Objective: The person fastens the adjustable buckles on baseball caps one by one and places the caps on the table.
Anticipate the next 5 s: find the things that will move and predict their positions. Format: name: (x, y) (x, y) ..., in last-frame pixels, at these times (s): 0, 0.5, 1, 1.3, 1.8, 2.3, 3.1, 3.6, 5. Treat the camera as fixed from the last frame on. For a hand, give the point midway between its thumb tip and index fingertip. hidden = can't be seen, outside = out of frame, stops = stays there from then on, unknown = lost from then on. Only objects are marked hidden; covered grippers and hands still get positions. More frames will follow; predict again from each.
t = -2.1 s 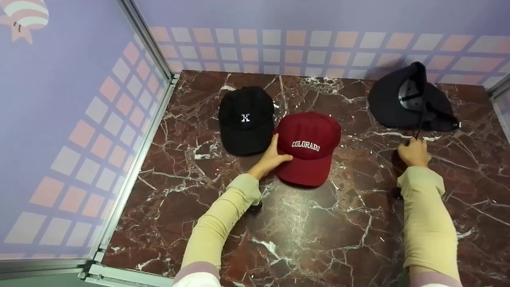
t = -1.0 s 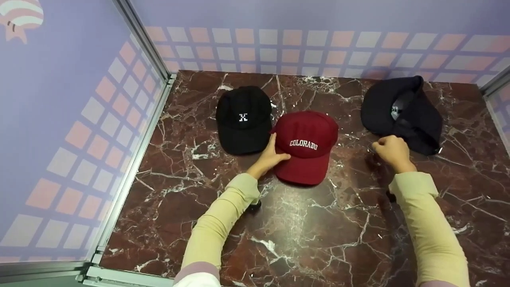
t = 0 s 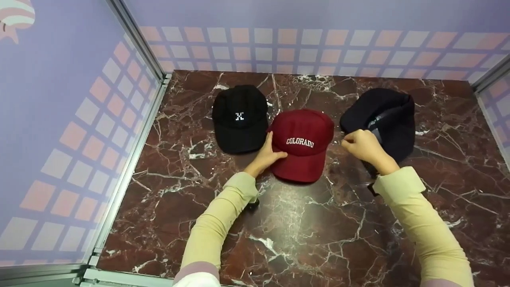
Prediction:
navy baseball cap with white R: (381, 125) (374, 133) (373, 135) (371, 135) (369, 135) (367, 136) (361, 138) (363, 138) (365, 143)
right hand: (344, 142) (329, 141) (348, 120) (367, 120) (371, 132) (370, 129) (380, 127) (394, 128) (398, 137)

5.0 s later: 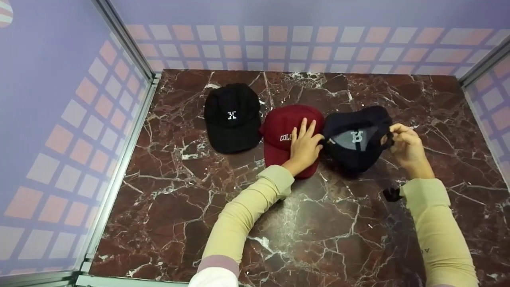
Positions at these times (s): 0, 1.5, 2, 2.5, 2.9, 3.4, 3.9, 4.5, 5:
navy baseball cap with white R: (357, 139) (349, 150) (349, 157) (350, 161) stops
left hand: (319, 140) (316, 134) (317, 138) (319, 147) (321, 149) (324, 151) (321, 151) stops
right hand: (389, 132) (373, 158) (367, 164) (350, 156) (338, 152) (333, 149) (341, 149) (339, 150) (336, 151)

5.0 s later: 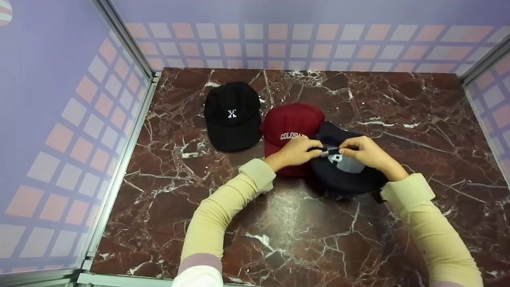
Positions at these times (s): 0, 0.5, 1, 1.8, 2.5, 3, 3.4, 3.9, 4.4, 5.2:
right hand: (336, 149) (335, 151) (328, 152) (325, 152) (337, 148) (329, 153) (332, 151) (335, 153) (331, 156) (336, 155)

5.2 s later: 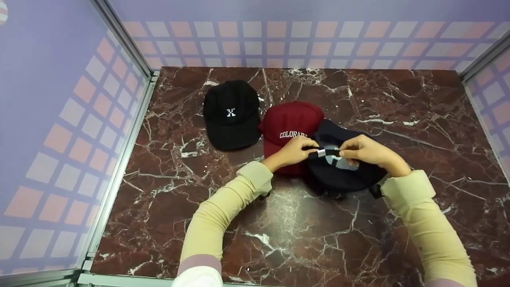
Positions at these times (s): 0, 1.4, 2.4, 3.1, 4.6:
left hand: (316, 149) (320, 153) (319, 161) (318, 158) (299, 139)
right hand: (336, 153) (329, 150) (335, 172) (333, 161) (378, 138)

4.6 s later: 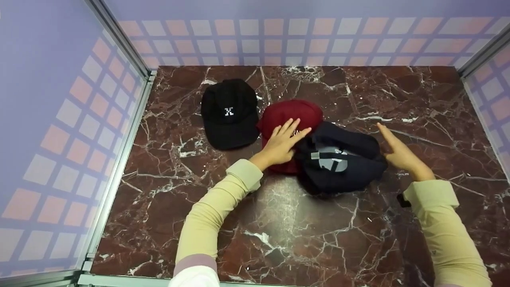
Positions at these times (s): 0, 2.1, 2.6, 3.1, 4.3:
navy baseball cap with white R: (340, 159) (332, 133) (331, 126) (326, 136) (331, 158)
left hand: (298, 137) (294, 114) (292, 108) (286, 107) (298, 124)

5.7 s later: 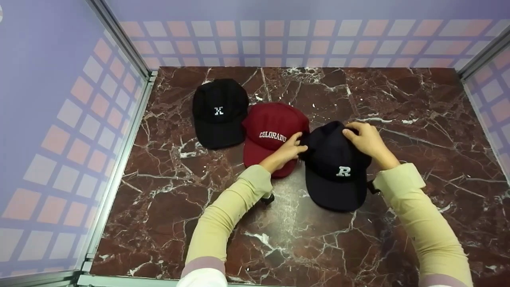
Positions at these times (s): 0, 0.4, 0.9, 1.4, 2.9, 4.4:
navy baseball cap with white R: (336, 164) (337, 167) (336, 171) (334, 172) stops
left hand: (302, 137) (302, 137) (299, 142) (299, 143) (313, 138) (300, 146)
right hand: (341, 125) (342, 128) (345, 136) (351, 138) (338, 134) (359, 152)

